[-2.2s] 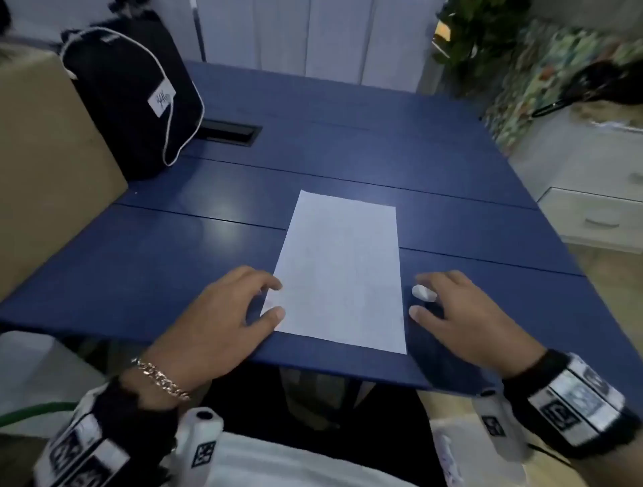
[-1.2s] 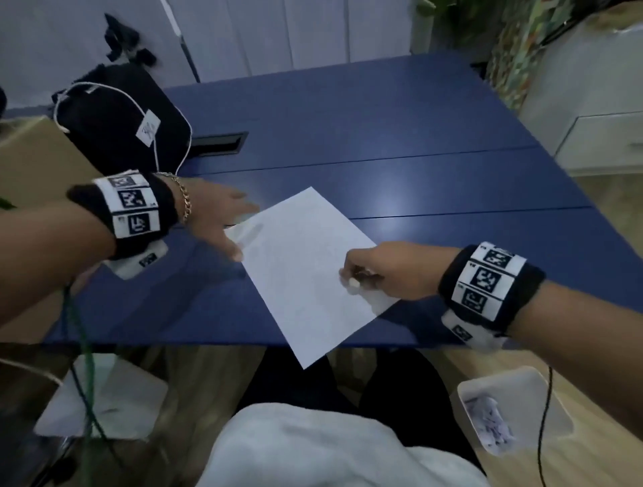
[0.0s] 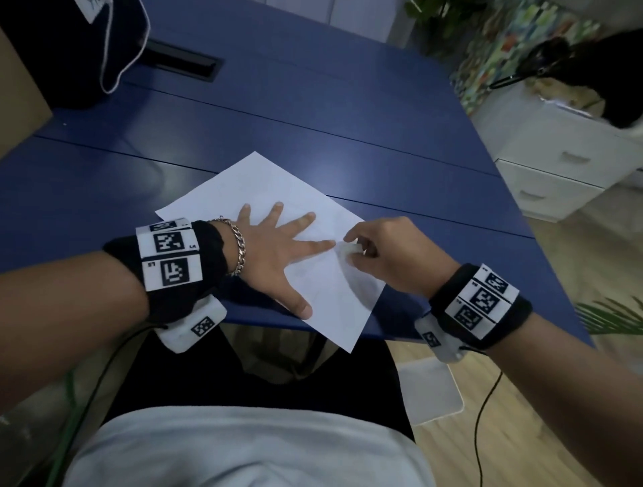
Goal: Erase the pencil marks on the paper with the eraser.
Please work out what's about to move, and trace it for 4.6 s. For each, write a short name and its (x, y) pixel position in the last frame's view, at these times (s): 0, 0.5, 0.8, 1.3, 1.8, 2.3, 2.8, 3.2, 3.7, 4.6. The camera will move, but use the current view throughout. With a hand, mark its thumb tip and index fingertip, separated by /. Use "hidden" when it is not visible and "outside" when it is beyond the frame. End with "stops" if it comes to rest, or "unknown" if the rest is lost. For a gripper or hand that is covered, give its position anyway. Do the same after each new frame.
white sheet of paper: (286, 241) (286, 241) (286, 241) (286, 241) (286, 241) (286, 241) (286, 241) (286, 241) (286, 241) (308, 221)
small white eraser: (353, 247) (352, 252) (351, 264) (326, 286) (334, 281) (350, 252) (360, 263) (356, 269) (345, 282) (375, 259)
left hand: (309, 317)/(333, 239) (310, 319)/(332, 239) (311, 319)/(331, 239) (304, 307)/(327, 240) (303, 310)/(327, 239) (302, 309)/(326, 238) (313, 319)/(340, 245) (313, 320)/(339, 241) (314, 320)/(339, 241) (291, 290)/(342, 232)
right hand: (350, 252)/(346, 244) (351, 255)/(360, 264) (343, 267)/(342, 270) (321, 296)/(322, 290) (335, 292)/(332, 289) (348, 255)/(348, 259) (354, 267)/(353, 262) (347, 270)/(339, 268) (339, 286)/(332, 288) (371, 264)/(367, 260)

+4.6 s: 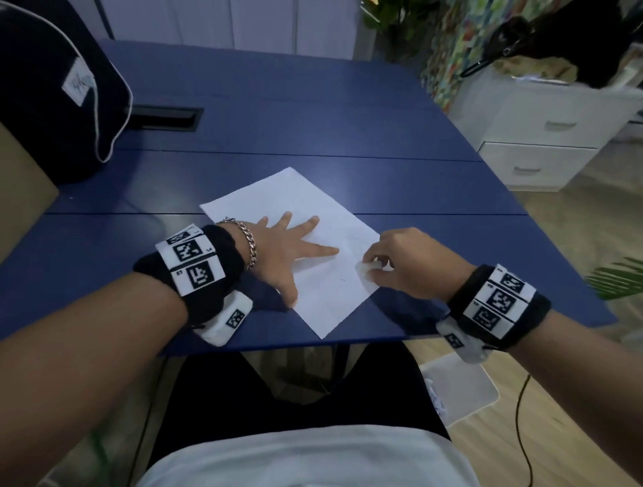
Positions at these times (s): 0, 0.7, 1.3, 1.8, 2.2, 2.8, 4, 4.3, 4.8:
small white eraser: (372, 267) (361, 269) (360, 285) (351, 272) (377, 262) (352, 278) (354, 310) (361, 299) (375, 272)
left hand: (298, 312)/(336, 247) (316, 323)/(340, 246) (316, 325)/(339, 245) (316, 324)/(337, 242) (316, 323)/(337, 242) (317, 325)/(336, 241) (338, 325)/(342, 245) (337, 325)/(341, 245) (319, 310)/(341, 248)
right hand: (369, 272)/(365, 269) (359, 276)/(350, 274) (355, 287)/(347, 289) (346, 274)/(348, 273) (374, 264)/(372, 265) (349, 279)/(362, 284) (356, 309)/(359, 315) (357, 301)/(366, 308) (372, 276)/(370, 271)

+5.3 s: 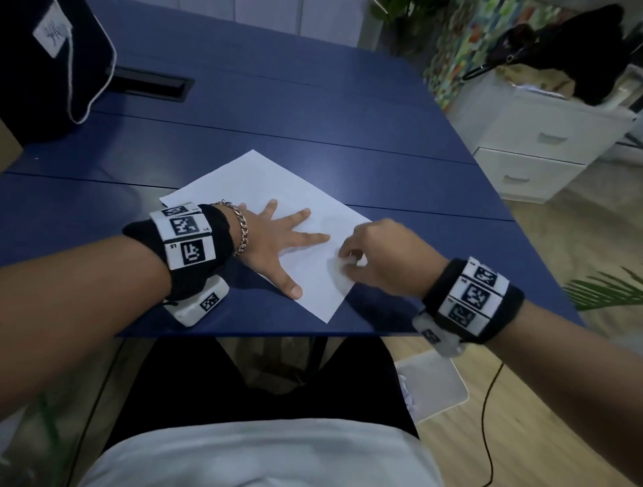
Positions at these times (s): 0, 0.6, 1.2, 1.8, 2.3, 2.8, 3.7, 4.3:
white sheet of paper: (278, 229) (278, 229) (278, 229) (278, 229) (271, 230) (280, 221) (308, 226) (303, 227)
small white eraser: (348, 261) (328, 276) (336, 284) (358, 269) (390, 243) (352, 269) (301, 238) (298, 250)
left hand: (298, 300)/(326, 236) (297, 300)/(323, 231) (296, 300)/(324, 232) (295, 300)/(318, 224) (224, 269)/(279, 199) (244, 288)/(274, 227) (261, 281)/(289, 214) (263, 284)/(288, 214)
right hand: (345, 265)/(341, 264) (325, 280)/(332, 284) (332, 288)/(341, 293) (356, 270)/(355, 275) (389, 243)/(398, 248) (353, 271)/(350, 271) (298, 243)/(297, 239) (299, 256)/(289, 250)

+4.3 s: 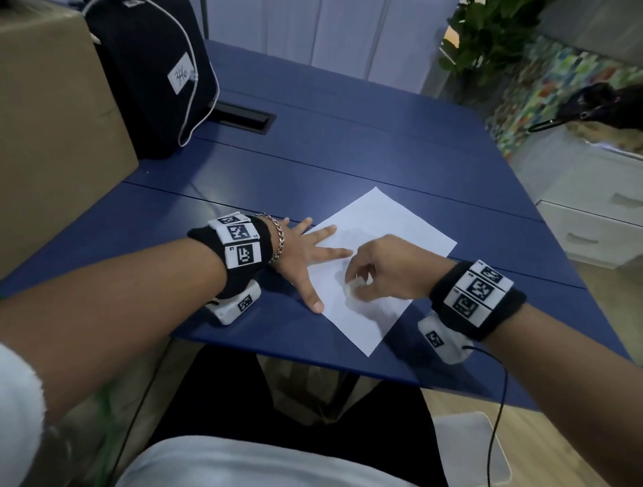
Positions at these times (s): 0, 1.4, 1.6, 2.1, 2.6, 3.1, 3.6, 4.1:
small white eraser: (356, 285) (393, 300) (393, 297) (376, 296) (381, 294) (379, 305) (379, 290) (367, 307)
left hand: (319, 312)/(349, 249) (327, 318)/(339, 254) (333, 325)/(363, 254) (330, 329)/(364, 255) (330, 330)/(363, 256) (330, 331)/(365, 257) (330, 329)/(363, 257) (335, 331)/(369, 261)
right hand: (356, 291)/(347, 283) (393, 309)/(386, 301) (393, 305)/(386, 296) (377, 301)/(369, 297) (381, 302)/(375, 298) (382, 312)/(376, 313) (377, 295)/(372, 284) (362, 310)/(359, 308)

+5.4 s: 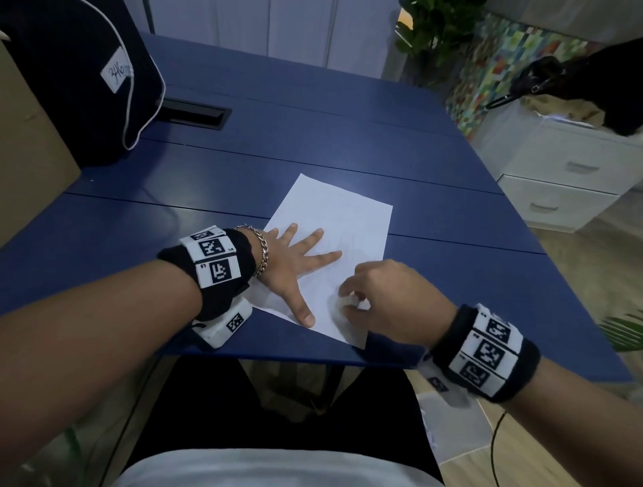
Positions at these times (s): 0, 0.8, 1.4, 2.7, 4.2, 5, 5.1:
white sheet of paper: (323, 256) (323, 256) (330, 273) (319, 269) (314, 272) (330, 276) (329, 273)
small white eraser: (350, 301) (356, 307) (359, 302) (378, 302) (339, 302) (344, 288) (342, 282)
left hand: (308, 328)/(338, 253) (311, 328)/(338, 252) (312, 349)/(347, 264) (301, 327)/(334, 243) (300, 334)/(337, 253) (301, 343)/(334, 254) (302, 342)/(332, 251)
right hand: (346, 304)/(342, 304) (355, 312)/(350, 310) (358, 308)/(353, 305) (376, 307)/(372, 306) (337, 303)/(344, 310) (341, 291)/(335, 287) (341, 286)/(338, 286)

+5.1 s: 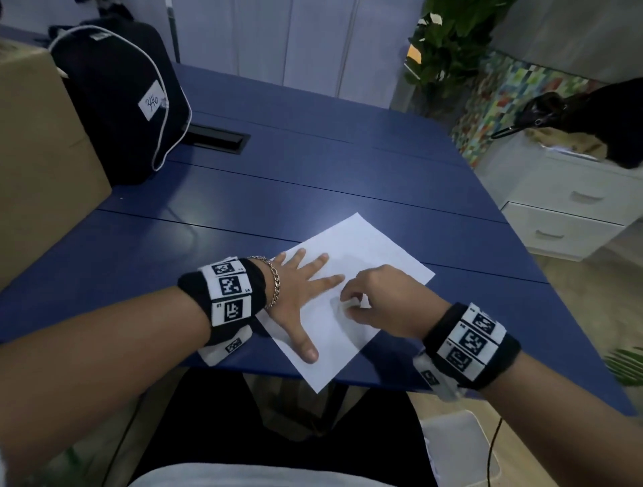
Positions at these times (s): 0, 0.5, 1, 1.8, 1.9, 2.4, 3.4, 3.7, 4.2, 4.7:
white sheet of paper: (339, 294) (339, 294) (339, 294) (335, 289) (335, 291) (335, 320) (331, 324) (332, 324) (338, 335) (339, 333)
small white eraser: (351, 303) (346, 333) (358, 313) (352, 337) (355, 329) (331, 297) (320, 325) (370, 333) (337, 289) (326, 296)
left hand: (311, 360)/(342, 273) (311, 360)/(341, 271) (311, 359)/(342, 272) (293, 299)/(303, 247) (289, 310)/(303, 255) (290, 338)/(312, 262) (286, 343)/(312, 265) (288, 349)/(308, 271) (294, 335)/(319, 260) (292, 338)/(320, 260)
right hand: (349, 307)/(347, 307) (345, 341)/(342, 336) (356, 320)/(359, 320) (353, 334)/(351, 329) (351, 328)/(349, 326) (329, 302)/(323, 298) (325, 329)/(319, 326) (372, 336)/(369, 340) (339, 294)/(336, 293) (331, 302)/(324, 298)

